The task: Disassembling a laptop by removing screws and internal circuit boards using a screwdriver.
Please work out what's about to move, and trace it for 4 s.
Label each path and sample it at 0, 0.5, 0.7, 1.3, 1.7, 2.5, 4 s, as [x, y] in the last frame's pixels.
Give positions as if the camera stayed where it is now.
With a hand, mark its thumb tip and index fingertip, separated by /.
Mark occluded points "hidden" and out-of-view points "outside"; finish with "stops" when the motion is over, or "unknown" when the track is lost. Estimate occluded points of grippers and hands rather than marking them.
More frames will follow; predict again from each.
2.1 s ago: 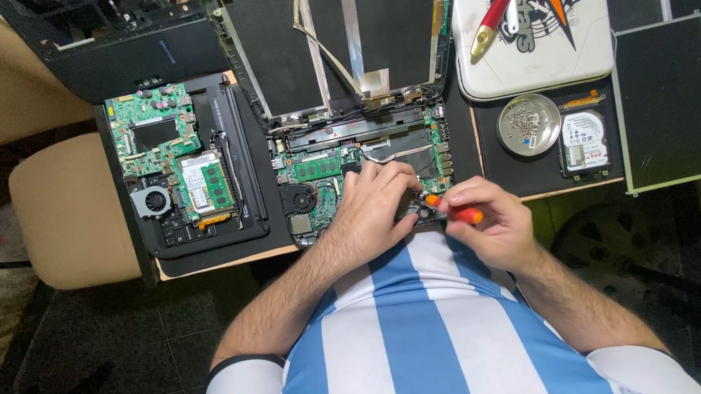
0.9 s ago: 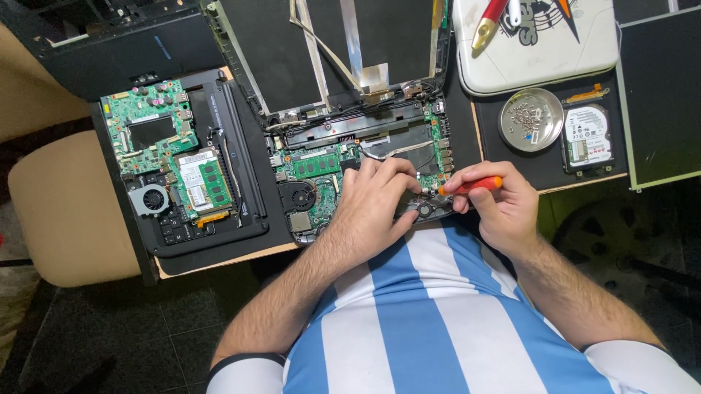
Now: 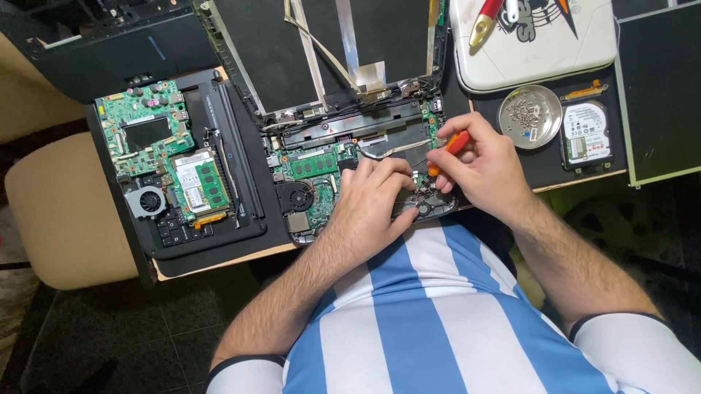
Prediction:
red and orange screwdriver: [446, 154] [447, 153] [450, 155] [462, 158] [459, 163] stops
left hand: [410, 212]/[409, 193] [413, 211]/[411, 194] [410, 199]/[409, 195] [413, 196]/[410, 196] stops
right hand: [434, 153]/[441, 136] [434, 152]/[440, 137] [436, 151]/[443, 137] [454, 150]/[463, 137] [449, 158]/[460, 145] [450, 162]/[462, 148] [455, 160]/[468, 149]

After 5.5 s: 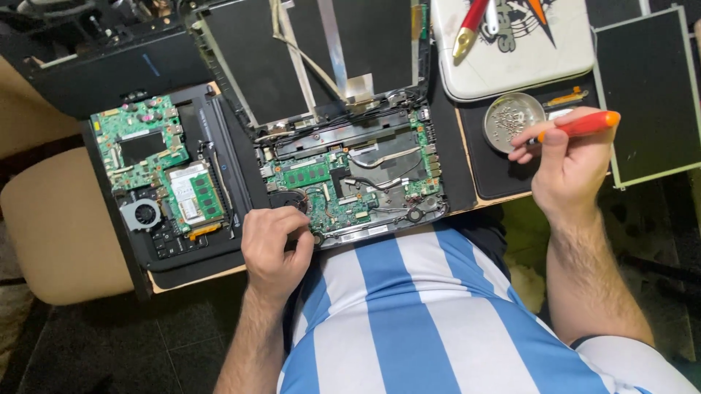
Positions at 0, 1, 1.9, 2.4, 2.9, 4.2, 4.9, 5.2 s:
red and orange screwdriver: [570, 128] [451, 181] [460, 177] [430, 170] [433, 161] [406, 163] [280, 149] [282, 150]
left hand: [299, 222]/[305, 222] [305, 217]/[306, 222] [299, 238]/[298, 250] [260, 259]/[272, 266] [279, 240]/[274, 239] [296, 188]/[289, 196] [270, 187]/[265, 179] [271, 186]/[264, 173]
right hand: [556, 128]/[556, 123] [435, 182]/[436, 183] [440, 181]/[432, 184] [414, 172]/[405, 173] [417, 166]/[430, 148] [395, 165]/[400, 157] [272, 166]/[269, 144] [276, 159]/[270, 145]

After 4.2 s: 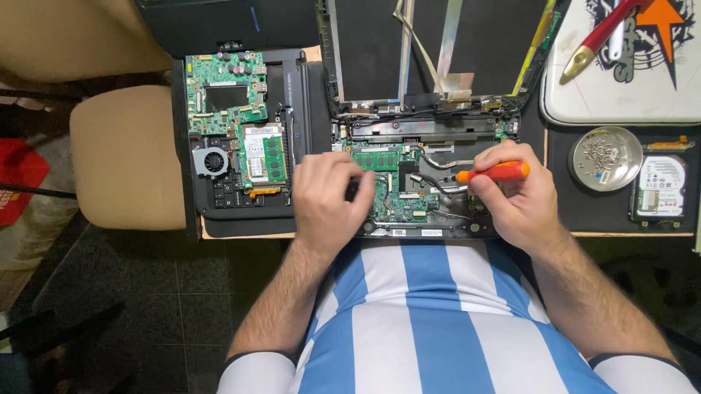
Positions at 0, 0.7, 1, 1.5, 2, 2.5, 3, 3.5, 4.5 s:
red and orange screwdriver: [489, 173] [372, 129] [367, 131] [364, 146] [366, 147] [362, 150] [370, 116] [369, 116] [371, 126]
left hand: [369, 171]/[360, 178] [345, 165]/[342, 156] [346, 164]/[342, 149] [336, 166]/[340, 149] stops
right hand: [477, 172]/[483, 166] [357, 144]/[363, 122] [357, 139]/[358, 124] [356, 147]/[353, 138] [352, 149]/[357, 138] [348, 148]/[354, 143] [353, 121]/[365, 104] [355, 122]/[363, 103] [353, 131]/[365, 116]

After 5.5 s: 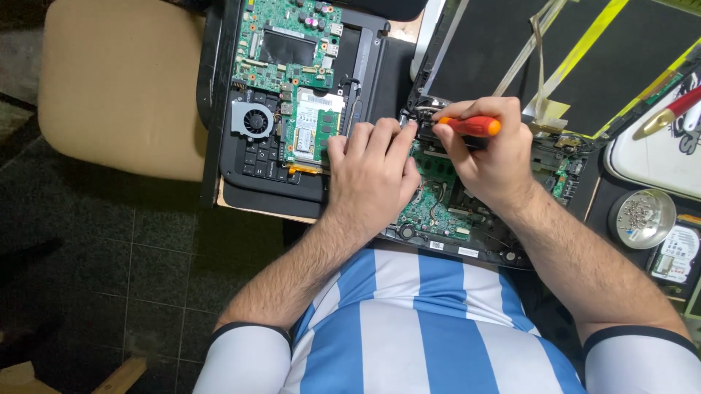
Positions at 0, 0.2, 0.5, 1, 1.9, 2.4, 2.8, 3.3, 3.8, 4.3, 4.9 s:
red and orange screwdriver: [464, 125] [457, 127] [455, 126] [463, 119] [472, 120] [493, 121] [619, 125] [542, 182] [492, 176] [507, 181] [486, 181]
left hand: [406, 157]/[413, 127] [402, 147]/[410, 126] [400, 141]/[411, 129] [403, 147]/[415, 131] [404, 150]/[408, 123] [404, 132]/[407, 118] [387, 139]/[393, 128] [406, 169]/[406, 163] [408, 160]/[408, 156] [409, 165]/[416, 159] [415, 168]/[422, 167]
right hand: [439, 124]/[464, 112] [437, 124]/[459, 112] [434, 123]/[457, 114] [440, 120]/[468, 106] [447, 121]/[476, 106] [463, 121]/[495, 106] [582, 125]/[600, 115] [514, 190]/[534, 171] [472, 179]/[489, 166] [485, 176]/[503, 168] [474, 180]/[483, 177]

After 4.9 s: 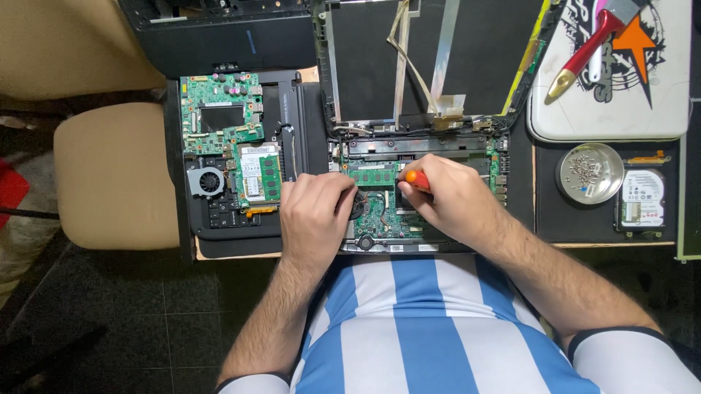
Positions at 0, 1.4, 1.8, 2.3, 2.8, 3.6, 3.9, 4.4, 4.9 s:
red and orange screwdriver: [416, 180] [554, 223] [630, 227] outside outside [586, 243] [505, 245] [442, 228] [436, 203]
green RAM module: [373, 177] [458, 226] [540, 223] [669, 206] [656, 197] stops
left hand: [351, 185]/[353, 182] [453, 247]/[453, 232] [518, 247]/[524, 233] [492, 254]/[498, 244] [477, 250]/[486, 243] [400, 236]/[391, 248] [354, 225]/[343, 250] [346, 226]/[344, 227] [347, 227]/[344, 229]
right hand: [406, 182]/[412, 177] [489, 226]/[535, 225] [559, 219]/[602, 224] [686, 200]/outside [664, 200]/outside [554, 235]/[564, 240] [480, 234]/[505, 249] [444, 232]/[443, 220] [439, 209]/[440, 198]

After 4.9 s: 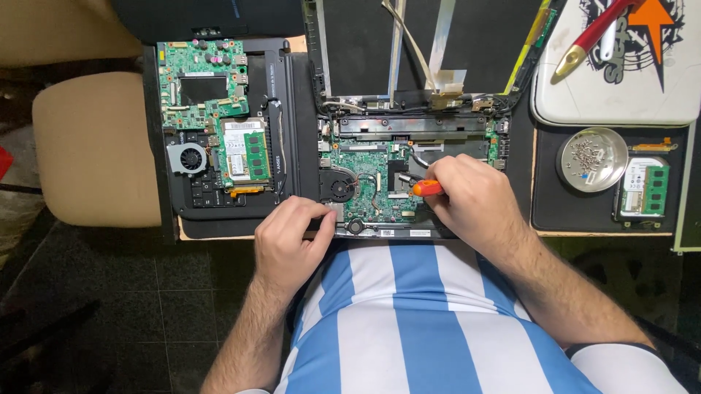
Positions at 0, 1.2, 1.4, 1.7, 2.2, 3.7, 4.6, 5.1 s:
red and orange screwdriver: [428, 187] [428, 146] [428, 143] [411, 141] [426, 126] [453, 181] [479, 172] [480, 171]
left hand: [334, 210]/[330, 213] [333, 211]/[330, 215] [334, 212]/[330, 216] [334, 213]/[330, 216] [332, 214]/[330, 217] [336, 217]/[333, 212] [358, 193]/[373, 179] [350, 185]/[355, 185]
right hand: [431, 194]/[432, 182] [425, 159]/[439, 157] [420, 151]/[435, 151] [413, 151]/[420, 142] [420, 136]/[431, 133] [432, 214]/[444, 198] [436, 202]/[458, 189] [436, 198]/[460, 188]

